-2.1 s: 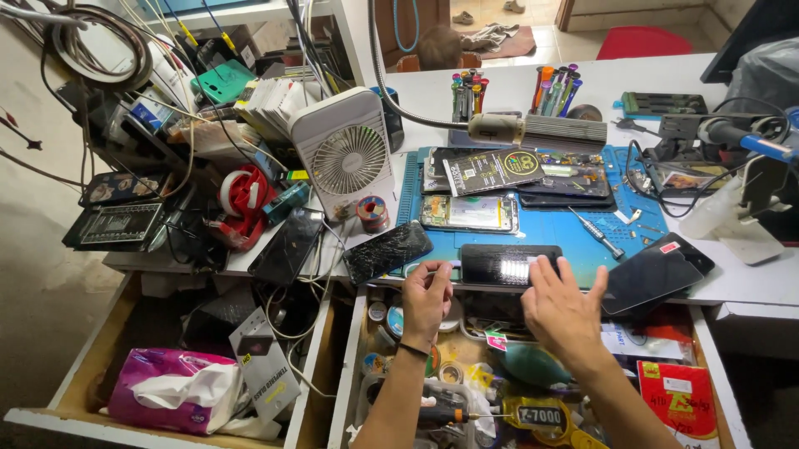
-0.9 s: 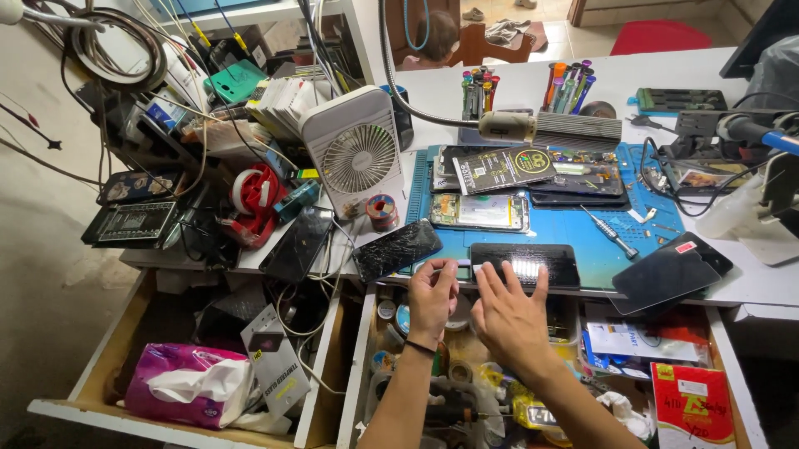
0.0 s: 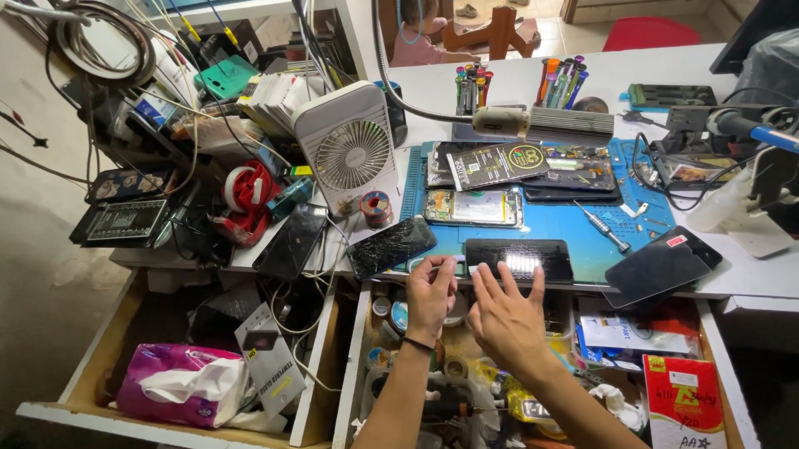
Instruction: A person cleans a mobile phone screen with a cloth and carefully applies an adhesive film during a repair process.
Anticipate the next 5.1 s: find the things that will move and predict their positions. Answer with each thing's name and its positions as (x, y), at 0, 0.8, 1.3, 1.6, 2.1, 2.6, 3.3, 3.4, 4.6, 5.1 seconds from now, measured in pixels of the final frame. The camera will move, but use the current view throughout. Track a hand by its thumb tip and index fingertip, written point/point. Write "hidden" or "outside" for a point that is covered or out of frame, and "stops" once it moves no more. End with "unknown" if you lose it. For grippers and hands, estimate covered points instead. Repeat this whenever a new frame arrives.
small white wet wipe: (473, 269) (461, 267) (561, 271) (473, 270) (564, 268) (480, 264) (476, 261) (479, 260) (561, 256) (463, 257)
right hand: (473, 307)/(475, 270) (461, 304)/(463, 269) (559, 305)/(558, 270) (470, 308)/(472, 271) (562, 303)/(565, 268) (479, 300)/(481, 263) (475, 296)/(479, 261) (477, 296)/(480, 261) (562, 286)/(560, 260) (469, 288)/(467, 261)

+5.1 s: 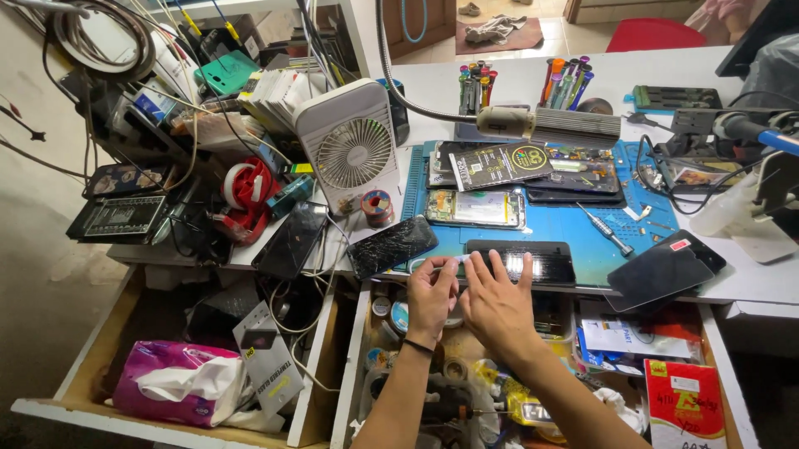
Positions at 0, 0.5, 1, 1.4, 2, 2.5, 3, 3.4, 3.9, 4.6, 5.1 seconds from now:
small white wet wipe: (464, 258) (548, 257) (496, 254) (532, 250) (546, 249) (478, 248) (566, 249) (478, 250) (554, 249) (474, 243) (520, 244)
right hand: (470, 290)/(468, 262) (546, 289)/(546, 262) (499, 286)/(497, 259) (532, 281)/(532, 255) (545, 280)/(547, 254) (478, 278)/(479, 251) (566, 280)/(567, 253) (478, 281)/(478, 255) (555, 279)/(555, 253) (479, 272)/(478, 248) (522, 275)/(519, 251)

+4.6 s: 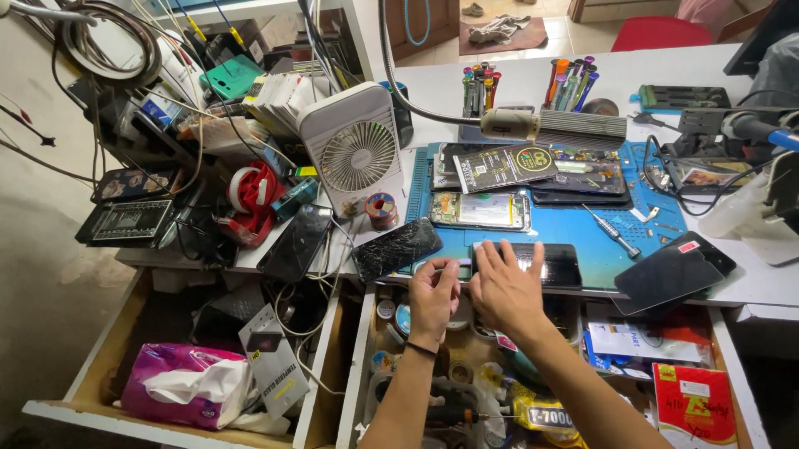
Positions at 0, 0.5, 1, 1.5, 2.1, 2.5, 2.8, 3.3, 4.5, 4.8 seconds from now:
small white wet wipe: (477, 246) (523, 247) (473, 242) (578, 254) (574, 252) (584, 253) stops
pink and green wipe sachet: (506, 340) (506, 340) (506, 340) (506, 340) (506, 340) (506, 340) (506, 340) (506, 340) (534, 315) (543, 320)
left hand: (454, 264)/(461, 266) (457, 266)/(463, 268) (455, 263)/(461, 266) (459, 264)/(464, 271) (454, 264)/(460, 266) (456, 264)/(462, 266) (455, 262)/(460, 270) (469, 271)/(469, 272) (527, 309)/(526, 310) (536, 317)/(534, 320)
right hand: (483, 275)/(481, 251) (525, 278)/(523, 254) (477, 271)/(476, 247) (632, 259)/(625, 260) (587, 276)/(579, 246) (583, 268)/(576, 248) (645, 246)/(647, 212) (616, 299)/(621, 282) (547, 328)/(541, 349) (563, 321)/(549, 319)

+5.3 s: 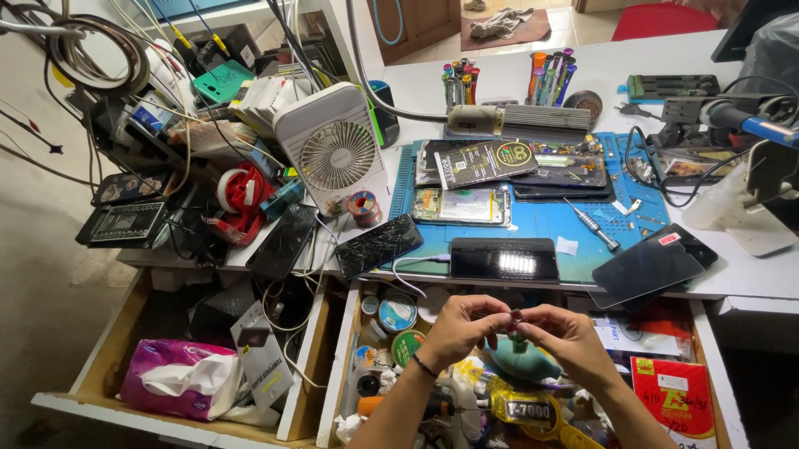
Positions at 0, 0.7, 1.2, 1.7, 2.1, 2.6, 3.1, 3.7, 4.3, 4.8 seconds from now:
folded white dry wipe: hidden hidden hidden hidden hidden (558, 299) (539, 305) (536, 305) (527, 306) (527, 310)
left hand: (510, 317)/(513, 320) (517, 323)/(519, 323) (517, 338)/(520, 333) (512, 344)/(513, 339) (516, 337)/(515, 332) (503, 317)/(504, 318) (518, 315)/(520, 304) (532, 319)/(532, 301) (526, 312)/(530, 303) (525, 310)/(530, 310)
right hand: (520, 331)/(511, 319) (529, 323)/(517, 317) (522, 333)/(514, 338) (513, 334)/(514, 341) (519, 325)/(516, 330) (565, 300)/(559, 299) (547, 306)/(545, 307) (541, 313)/(535, 302) (533, 320)/(530, 303) (532, 317)/(528, 309)

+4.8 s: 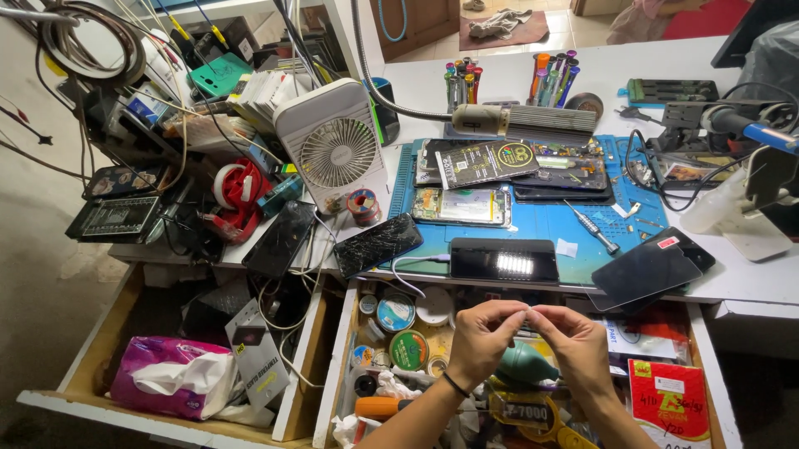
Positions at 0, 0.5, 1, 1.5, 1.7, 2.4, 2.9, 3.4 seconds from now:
left hand: (525, 312)/(531, 312) (513, 304)/(521, 312) (518, 310)/(523, 314) (522, 312)/(521, 314) (525, 317)/(527, 315) (522, 313)/(528, 312) (532, 323)/(531, 311) (533, 326)/(536, 314)

